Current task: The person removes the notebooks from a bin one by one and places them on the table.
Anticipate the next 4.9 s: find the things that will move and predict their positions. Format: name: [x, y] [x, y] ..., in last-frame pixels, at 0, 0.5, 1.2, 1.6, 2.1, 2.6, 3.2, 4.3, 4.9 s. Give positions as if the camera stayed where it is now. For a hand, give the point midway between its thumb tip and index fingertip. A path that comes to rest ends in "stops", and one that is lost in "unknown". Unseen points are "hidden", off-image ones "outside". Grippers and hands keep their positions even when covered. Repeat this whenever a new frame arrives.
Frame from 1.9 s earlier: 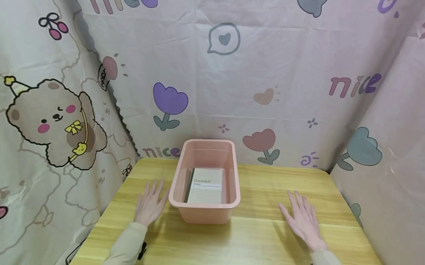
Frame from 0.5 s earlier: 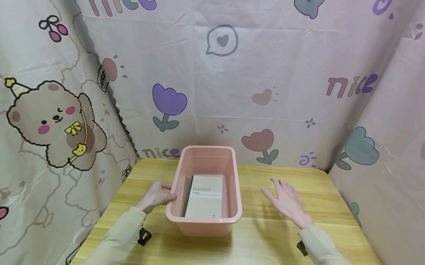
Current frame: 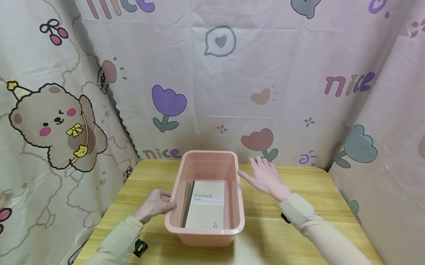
beige notebook with dark spine: [205, 205] [205, 205] [205, 205] [205, 205] [205, 205] [205, 205] [199, 213] [201, 211] [206, 207]
right hand: [240, 167] [216, 163] [192, 167] [192, 176] [193, 189] [191, 197] [191, 198] [189, 195] [190, 188]

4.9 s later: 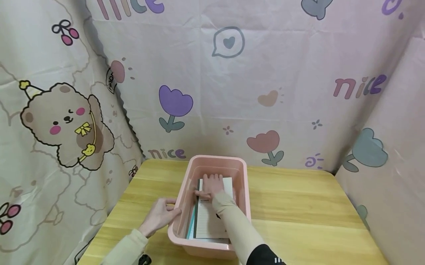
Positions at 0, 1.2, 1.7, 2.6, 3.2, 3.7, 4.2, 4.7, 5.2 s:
beige notebook with dark spine: [214, 208] [221, 164] [260, 161] [279, 201] [277, 205] stops
right hand: [195, 189] [196, 140] [236, 137] [259, 179] [255, 180] [256, 179] [254, 172] [250, 162] [231, 156]

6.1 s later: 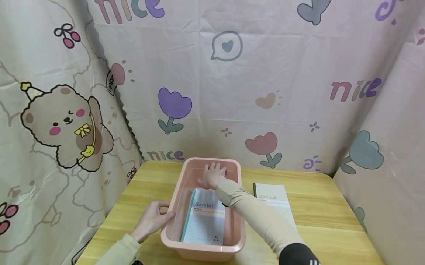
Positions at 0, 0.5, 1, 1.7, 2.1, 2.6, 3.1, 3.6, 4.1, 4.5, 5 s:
light blue notebook: [205, 216] [205, 216] [205, 216] [205, 216] [204, 217] [203, 217] [204, 216] [206, 213] [208, 210] [211, 204] [211, 193]
right hand: [197, 175] [193, 185] [190, 197] [191, 200] [191, 201] [190, 200] [189, 198] [191, 194] [190, 192] [191, 185] [189, 174]

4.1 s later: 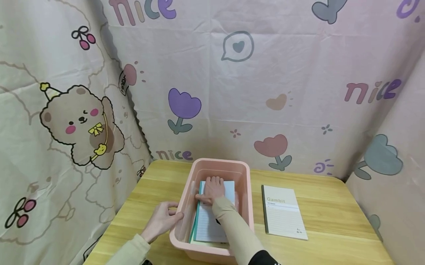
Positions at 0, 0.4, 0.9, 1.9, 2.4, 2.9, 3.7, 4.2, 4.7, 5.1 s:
light blue notebook: [216, 211] [219, 205] [219, 195] [250, 165] [296, 185] [325, 208] [327, 216] stops
right hand: [198, 192] [199, 186] [197, 174] [226, 144] [271, 165] [299, 187] [304, 189] [304, 186] [296, 174] [280, 171]

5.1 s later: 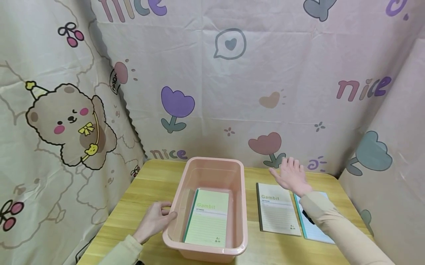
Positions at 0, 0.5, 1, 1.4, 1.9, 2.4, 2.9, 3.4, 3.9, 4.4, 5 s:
right hand: [274, 168] [232, 162] [197, 168] [190, 178] [193, 190] [195, 201] [195, 200] [195, 200] [195, 200] [193, 200] [194, 193]

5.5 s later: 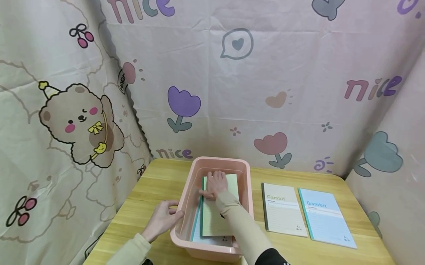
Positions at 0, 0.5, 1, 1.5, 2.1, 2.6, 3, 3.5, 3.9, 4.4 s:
light green notebook: [220, 205] [220, 192] [230, 170] [277, 182] [294, 226] [294, 237] stops
right hand: [200, 188] [198, 172] [208, 148] [251, 158] [269, 200] [267, 211] [265, 216] [265, 214] [263, 204] [261, 191]

